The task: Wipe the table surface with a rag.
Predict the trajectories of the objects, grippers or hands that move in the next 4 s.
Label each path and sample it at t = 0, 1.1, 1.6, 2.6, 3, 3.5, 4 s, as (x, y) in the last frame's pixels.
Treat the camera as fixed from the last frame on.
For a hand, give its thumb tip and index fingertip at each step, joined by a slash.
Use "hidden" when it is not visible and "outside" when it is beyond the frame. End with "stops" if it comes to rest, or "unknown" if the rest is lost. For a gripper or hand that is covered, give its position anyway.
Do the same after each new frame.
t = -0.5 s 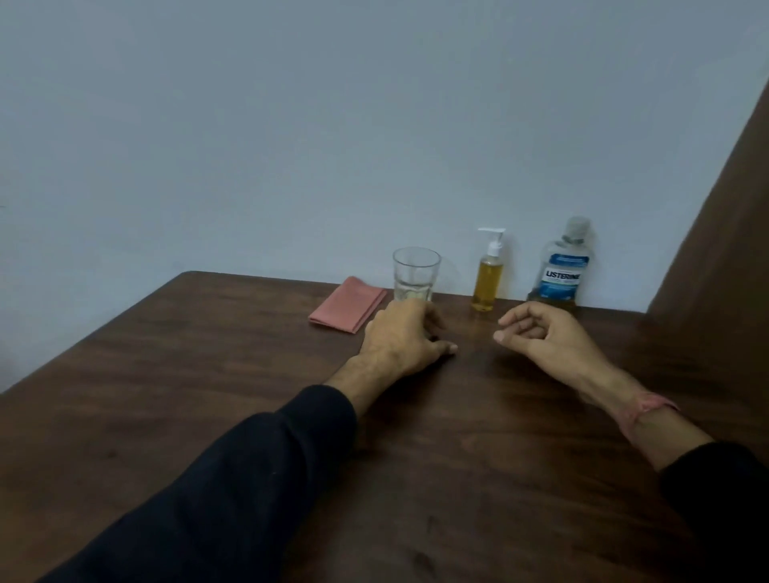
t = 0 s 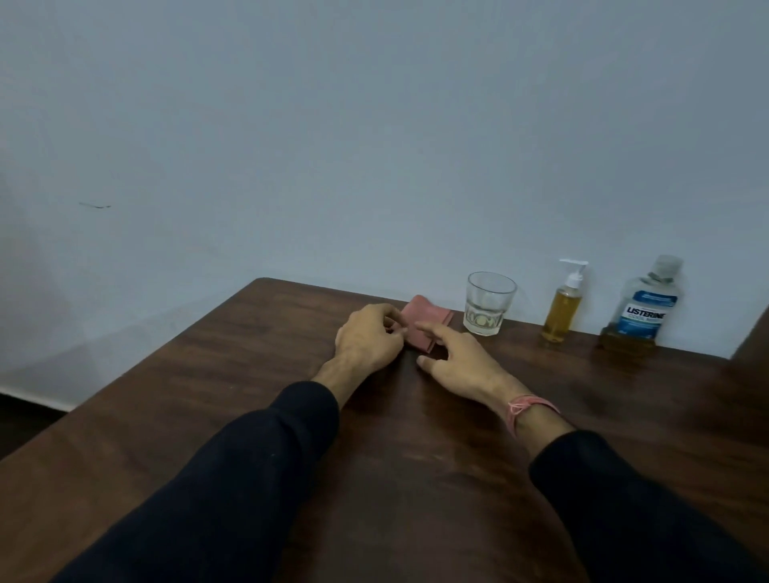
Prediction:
pink folded rag: (424, 321) (530, 493) (493, 538) outside outside outside outside
left hand: (404, 330)/(404, 323) (496, 482)/(509, 465) (506, 498)/(496, 499) (492, 445)/(471, 477) (495, 454)/(473, 480) (493, 457)/(472, 481) (485, 439)/(469, 469)
right hand: (416, 359)/(416, 320) (564, 504)/(521, 474) (529, 550)/(490, 498) outside outside outside outside

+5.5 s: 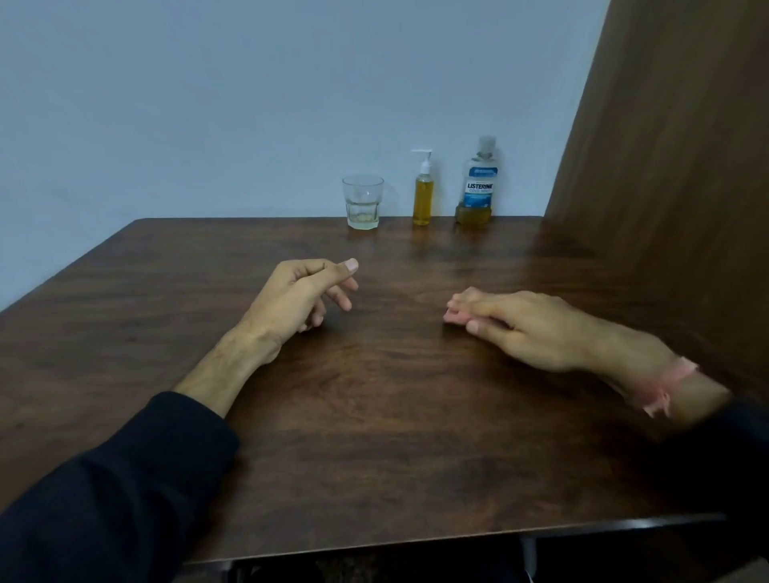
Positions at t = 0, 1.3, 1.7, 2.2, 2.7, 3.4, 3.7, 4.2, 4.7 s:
pink folded rag: (461, 315) (501, 403) (339, 415) (353, 433) (335, 331) (327, 268) (326, 229) (321, 224) (321, 223)
left hand: (349, 256)/(352, 288) (354, 254)/(360, 289) (344, 307)/(335, 340) (346, 431)/(316, 399) (331, 331)/(322, 322) (315, 301)/(316, 244) (319, 255)/(311, 214) (303, 243)/(302, 218) (295, 229)/(292, 208)
right hand: (463, 314)/(440, 296) (479, 381)/(445, 354) (330, 384)/(345, 381) (343, 468)/(337, 426) (331, 356)/(347, 336) (336, 303)/(331, 274) (331, 251)/(332, 243) (327, 235)/(326, 233) (325, 240)/(328, 223)

